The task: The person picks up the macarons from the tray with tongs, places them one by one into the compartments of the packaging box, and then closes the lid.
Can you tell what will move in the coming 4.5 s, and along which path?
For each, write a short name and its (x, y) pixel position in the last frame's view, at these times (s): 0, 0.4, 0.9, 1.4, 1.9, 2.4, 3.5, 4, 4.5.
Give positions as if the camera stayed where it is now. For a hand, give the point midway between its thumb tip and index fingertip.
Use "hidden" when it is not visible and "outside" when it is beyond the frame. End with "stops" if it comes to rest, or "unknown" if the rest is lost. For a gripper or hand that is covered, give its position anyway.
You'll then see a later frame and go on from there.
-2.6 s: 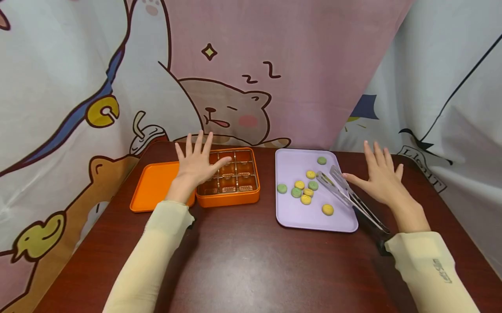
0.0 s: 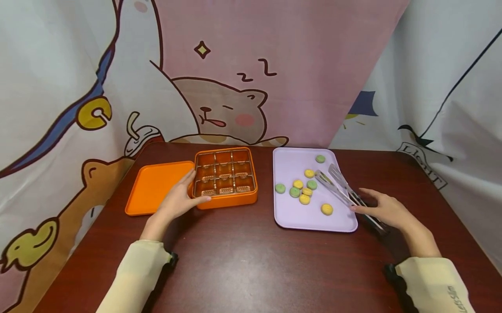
metal tongs: (349, 197) (349, 197) (349, 197) (351, 190) (355, 201) (359, 213) (361, 215) (358, 213) (353, 207)
yellow macaron: (327, 209) (327, 209) (327, 209) (327, 209) (327, 209) (327, 209) (327, 207) (325, 204) (319, 198)
right hand: (362, 198) (362, 206) (365, 206) (372, 204) (376, 212) (382, 220) (384, 222) (381, 219) (373, 214)

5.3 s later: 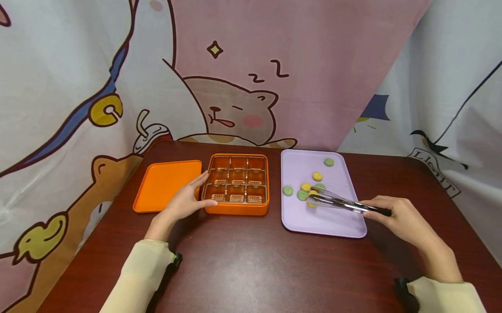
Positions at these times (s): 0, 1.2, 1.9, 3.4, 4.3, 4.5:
metal tongs: (347, 204) (317, 192) (302, 191) (293, 192) (306, 190) (310, 190)
yellow macaron: (313, 195) (285, 186) (270, 187) (255, 200) stops
right hand: (366, 211) (337, 197) (322, 196) (312, 196) (325, 196) (328, 196)

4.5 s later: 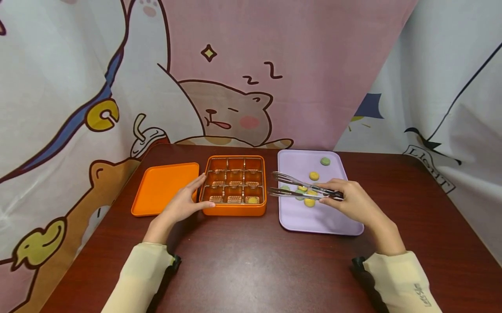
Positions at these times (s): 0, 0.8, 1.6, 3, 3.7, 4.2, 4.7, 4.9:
metal tongs: (306, 190) (320, 192) (327, 197) (339, 208) (342, 210) stops
right hand: (324, 195) (337, 198) (347, 202) (360, 215) (363, 218) (364, 218) stops

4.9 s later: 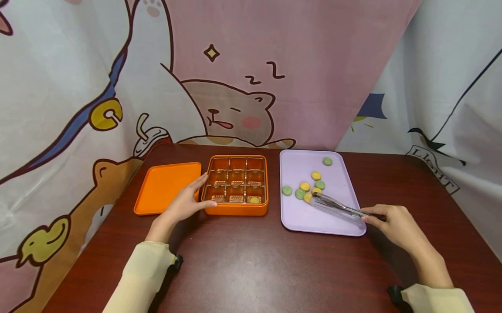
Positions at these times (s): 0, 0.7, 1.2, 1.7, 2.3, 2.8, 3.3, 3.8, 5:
metal tongs: (345, 210) (344, 210) (341, 209) (341, 208) (336, 203) (329, 197) (317, 192) (304, 186) (287, 185)
yellow macaron: (307, 197) (306, 197) (310, 200) (311, 197) (306, 192) (300, 186) (289, 181) (277, 177) (260, 176)
right hand: (368, 216) (367, 216) (364, 216) (363, 213) (358, 210) (350, 204) (337, 198) (323, 193) (303, 189)

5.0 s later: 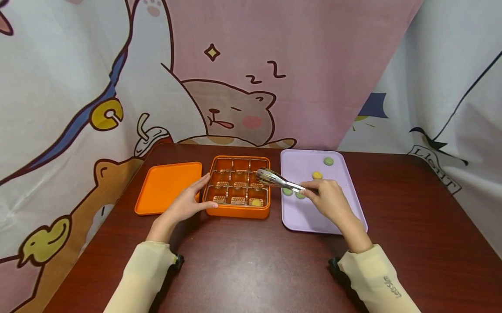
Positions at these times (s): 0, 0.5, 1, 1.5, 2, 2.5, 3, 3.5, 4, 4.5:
metal tongs: (289, 185) (289, 183) (304, 176) (325, 183) (340, 193) (345, 198) stops
yellow macaron: (261, 177) (258, 186) stops
right hand: (305, 189) (307, 189) (322, 185) (344, 192) (360, 203) (361, 208) stops

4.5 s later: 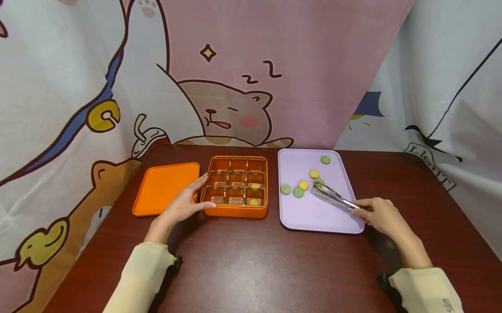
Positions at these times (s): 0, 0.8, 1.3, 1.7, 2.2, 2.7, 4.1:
metal tongs: (341, 200) (341, 199) (337, 193) (331, 189) (320, 182) (307, 176) (283, 171)
yellow macaron: (317, 190) (317, 188) (312, 181) (306, 176) (296, 171) (285, 166) (262, 163)
right hand: (359, 210) (358, 210) (354, 202) (346, 196) (335, 189) (323, 182) (297, 174)

